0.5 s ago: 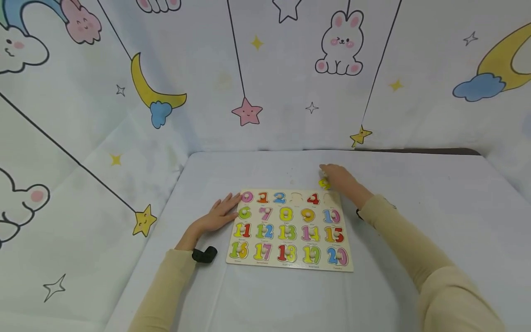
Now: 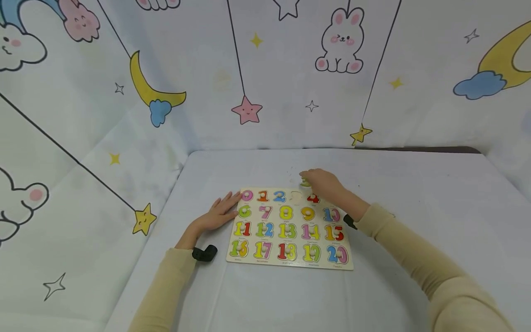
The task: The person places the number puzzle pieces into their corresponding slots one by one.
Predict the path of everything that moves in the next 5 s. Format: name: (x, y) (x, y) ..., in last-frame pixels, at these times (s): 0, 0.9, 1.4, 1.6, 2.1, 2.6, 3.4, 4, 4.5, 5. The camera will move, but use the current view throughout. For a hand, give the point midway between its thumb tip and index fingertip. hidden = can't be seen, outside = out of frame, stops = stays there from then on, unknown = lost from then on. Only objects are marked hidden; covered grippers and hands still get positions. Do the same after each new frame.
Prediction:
green number 3 puzzle piece: (305, 183) (296, 196) stops
yellow number 5 puzzle piece: (321, 183) (321, 183) (321, 183) (321, 183) (321, 183) (321, 183) (317, 185) (315, 184) (318, 184) (332, 183)
right hand: (307, 180) (296, 191) (296, 192) (296, 195) (299, 205) (321, 183) (315, 183) (314, 184) (315, 186) (331, 182)

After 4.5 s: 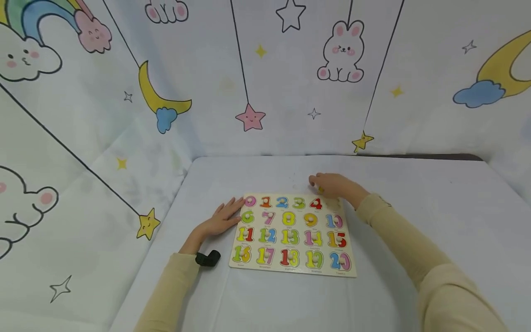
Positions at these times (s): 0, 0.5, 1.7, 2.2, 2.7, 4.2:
yellow number 5 puzzle piece: (320, 189) (334, 188) (340, 189) (341, 190) (334, 199) (332, 203)
right hand: (318, 191) (333, 188) (340, 188) (343, 189) (334, 198) (332, 202)

